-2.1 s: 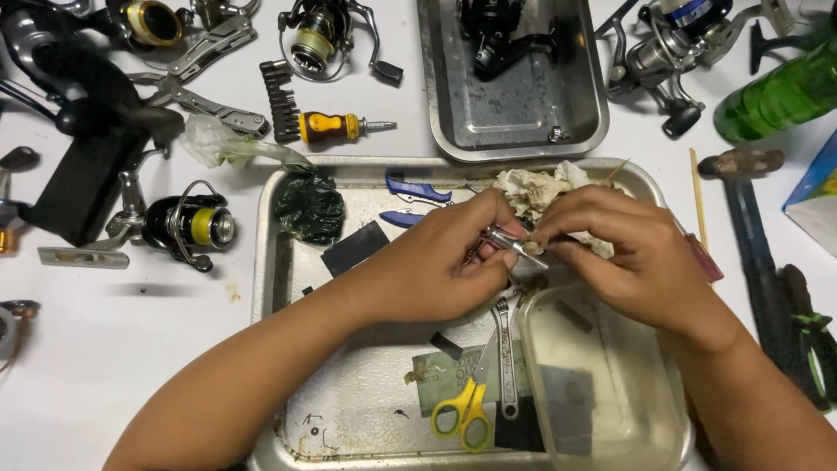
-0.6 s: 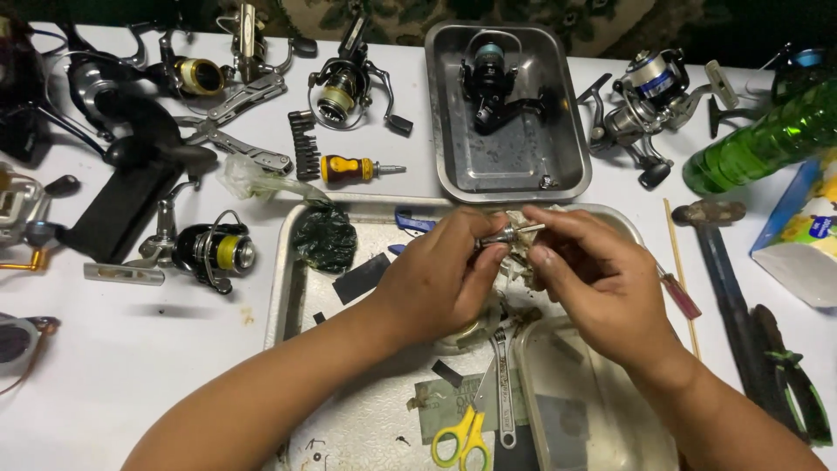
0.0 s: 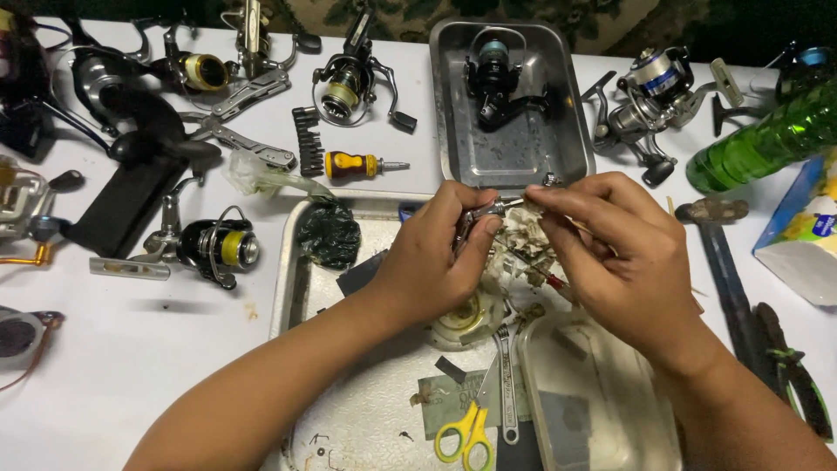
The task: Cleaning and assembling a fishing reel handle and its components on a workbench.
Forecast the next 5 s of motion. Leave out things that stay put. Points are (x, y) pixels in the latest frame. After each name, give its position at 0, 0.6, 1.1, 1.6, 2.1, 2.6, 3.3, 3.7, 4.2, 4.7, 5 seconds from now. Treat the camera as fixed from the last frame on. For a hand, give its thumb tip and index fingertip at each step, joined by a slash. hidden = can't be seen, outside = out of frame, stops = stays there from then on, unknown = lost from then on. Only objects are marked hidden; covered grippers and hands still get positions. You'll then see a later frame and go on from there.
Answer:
silver reel crank handle with black knob: (479, 213) (466, 204) (477, 219) (484, 236) (508, 245) (487, 224) (510, 248) (525, 256) (492, 257) (499, 273) (500, 278)
thin wooden stick: (693, 289) (735, 290) (736, 274) (683, 255) hidden hidden (603, 193) (599, 203) stops
left hand: (492, 229)/(486, 207) (482, 213)/(484, 200) (497, 229)/(497, 217) (506, 251)/(502, 233) (506, 257)/(506, 237) (505, 237)/(504, 222) (517, 268)/(527, 222) (519, 270)/(519, 243) (479, 255)/(473, 252) (460, 270)/(441, 272) (470, 274)/(448, 272)
right hand: (544, 217)/(532, 189) (572, 236)/(565, 226) (570, 236)/(562, 228) (531, 249)/(524, 233) (527, 252)/(529, 240) (563, 226)/(559, 223) (552, 261)/(551, 246) (544, 288)/(534, 242) (511, 284)/(512, 264) (486, 305)/(488, 289) (481, 314)/(478, 270)

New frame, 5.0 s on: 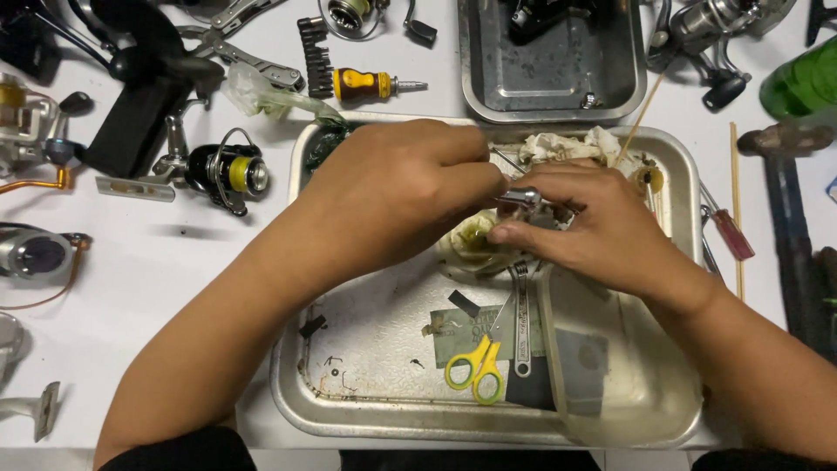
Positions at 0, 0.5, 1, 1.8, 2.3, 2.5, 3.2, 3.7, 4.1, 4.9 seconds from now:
silver reel crank handle with black knob: (521, 198) (522, 193) (525, 187) (521, 198) (532, 190) (526, 190) (651, 139) (645, 182) (672, 236) (677, 214)
left hand: (486, 192)/(459, 188) (493, 182)/(473, 185) (483, 179)/(472, 180) (474, 195)/(447, 190) (472, 195)/(445, 189) (467, 173)/(461, 176) (562, 184)/(559, 142) (555, 221)/(562, 172) (573, 250)/(575, 226) (563, 215)/(580, 201)
right hand: (497, 239)/(497, 192) (517, 230)/(521, 198) (518, 214)/(527, 210) (510, 223)/(514, 195) (510, 222)/(518, 193) (511, 218)/(516, 175) (603, 158)/(595, 146) (639, 191)/(619, 179) (657, 253)/(634, 238) (644, 243)/(644, 223)

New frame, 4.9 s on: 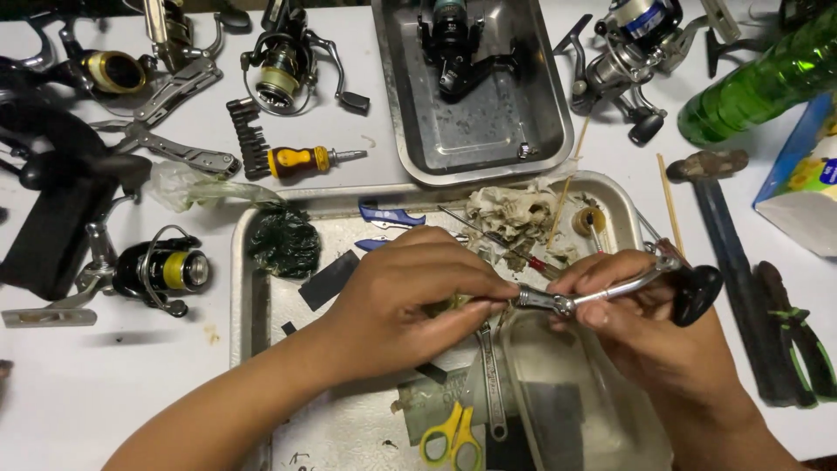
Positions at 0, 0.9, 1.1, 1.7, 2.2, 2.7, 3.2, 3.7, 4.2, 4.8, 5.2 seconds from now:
silver reel crank handle with black knob: (608, 290) (565, 277) (575, 279) (576, 287) (577, 280) (573, 275) (578, 269) (565, 262) (548, 233) (378, 167) (363, 162)
left hand: (499, 305)/(514, 291) (505, 306)/(509, 226) (508, 309)/(519, 254) (512, 321)/(523, 293) (507, 313)/(520, 288) (506, 307)/(511, 269) (503, 302)/(516, 277) (498, 295)/(512, 271) (487, 269)/(491, 244) (432, 207)/(429, 172) (414, 191)/(406, 169)
right hand: (585, 313)/(583, 292) (531, 307)/(527, 275) (534, 308)/(532, 277) (532, 300)/(524, 271) (534, 293)/(524, 259) (538, 291)/(535, 247) (554, 283)/(545, 267) (551, 276)/(540, 256) (523, 256)/(514, 232) (523, 172)/(509, 148) (496, 215)/(483, 187)

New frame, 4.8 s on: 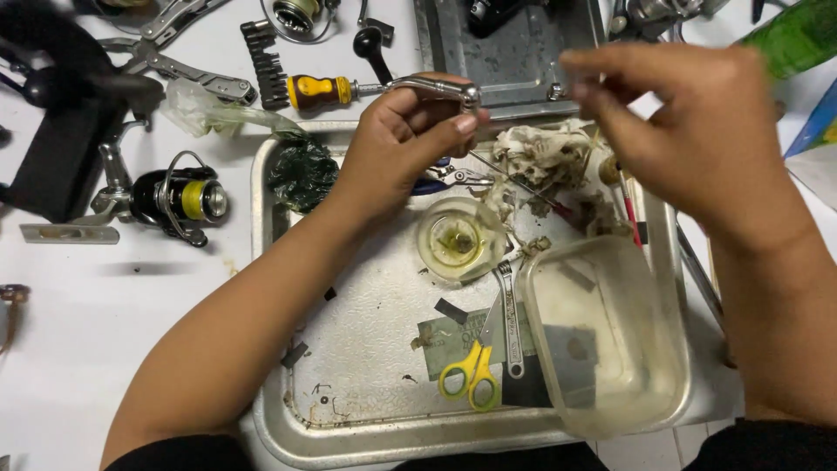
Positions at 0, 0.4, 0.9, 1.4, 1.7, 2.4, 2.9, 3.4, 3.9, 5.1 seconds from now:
silver reel crank handle with black knob: (418, 85) (404, 79) (386, 93) (405, 117) (413, 124) (474, 108) (462, 119) (461, 111) (554, 115) (441, 106)
crumpled stained white tissue: (543, 154) (543, 154) (535, 157) (544, 129) (513, 171) (563, 136) (523, 139) (529, 145) (548, 170) (538, 149)
left hand: (475, 130)/(471, 96) (458, 111)/(446, 91) (449, 109)/(424, 76) (482, 137)/(471, 115) (491, 141)/(484, 124) (426, 110)/(446, 64) (474, 120)/(479, 126) (457, 100)/(466, 108) (572, 118)/(566, 128) (441, 86)/(453, 94)
right hand: (570, 98)/(557, 71) (528, 154)/(517, 123) (562, 141)/(564, 137) (546, 118)/(565, 121) (520, 146)/(513, 131) (583, 125)/(589, 107) (528, 111)/(525, 92) (557, 176)/(569, 176) (551, 211)/(574, 215) (542, 115)/(579, 100)

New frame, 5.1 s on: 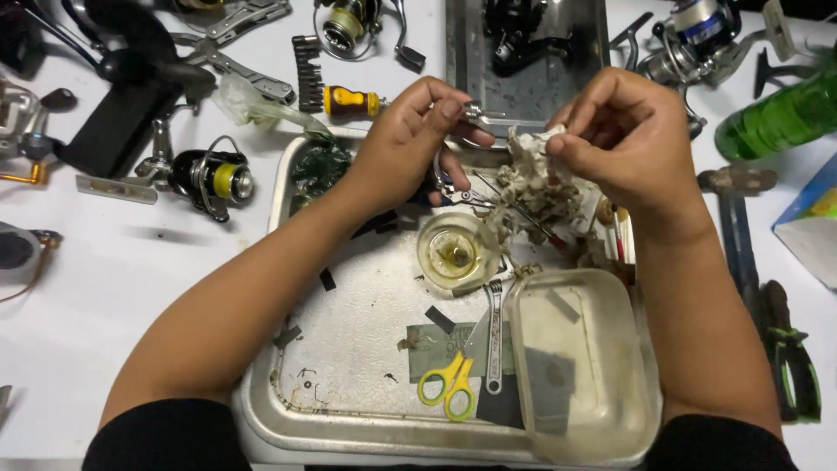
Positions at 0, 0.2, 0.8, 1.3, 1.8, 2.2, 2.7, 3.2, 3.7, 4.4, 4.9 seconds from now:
silver reel crank handle with black knob: (458, 120) (455, 113) (466, 133) (469, 134) (477, 149) (476, 151) (473, 142) (474, 144) (487, 162) (501, 182) (474, 137)
crumpled stained white tissue: (539, 170) (531, 164) (513, 162) (513, 159) (513, 162) (504, 162) (493, 161) (503, 147) (521, 154) (519, 168) (532, 163)
left hand: (460, 102)/(470, 112) (460, 106)/(465, 119) (482, 137)/(482, 140) (480, 143)/(478, 147) (483, 159)/(470, 163) (483, 163)/(470, 160) (480, 154)/(472, 160) (482, 152)/(478, 165) (487, 177)/(467, 169) (488, 179)/(485, 159) (481, 148)/(473, 156)
right hand: (544, 140)/(578, 131) (547, 124)/(555, 101) (514, 141)/(513, 121) (516, 151)/(513, 123) (519, 143)/(514, 129) (503, 163)/(505, 142) (502, 152)/(499, 146) (500, 150)/(500, 139) (502, 167)/(506, 163) (509, 185)/(501, 186) (532, 129)/(533, 122)

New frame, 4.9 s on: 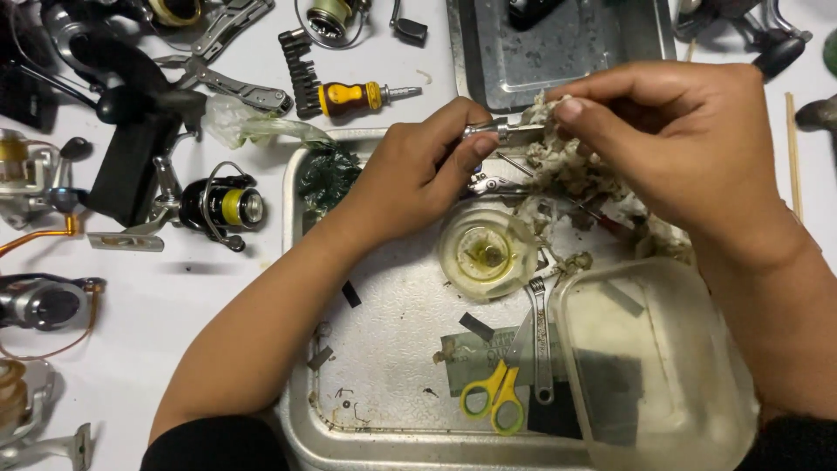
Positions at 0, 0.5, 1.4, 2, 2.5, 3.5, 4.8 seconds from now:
silver reel crank handle with black knob: (481, 130) (490, 151) (485, 141) (485, 154) (500, 139) (524, 162) (488, 157)
crumpled stained white tissue: (560, 147) (542, 146) (557, 149) (539, 152) (549, 146) stops
left hand: (491, 144)/(484, 150) (503, 170)/(493, 152) (494, 161)/(488, 145) (509, 177)/(498, 152) (502, 166)/(505, 132) (508, 163)/(517, 151) (516, 161)/(510, 150)
right hand: (554, 107)/(555, 97) (527, 154)/(524, 149) (558, 98)/(553, 116) (539, 144)/(515, 137) (522, 171)/(524, 142) (526, 168)/(524, 150) (521, 151)/(533, 129)

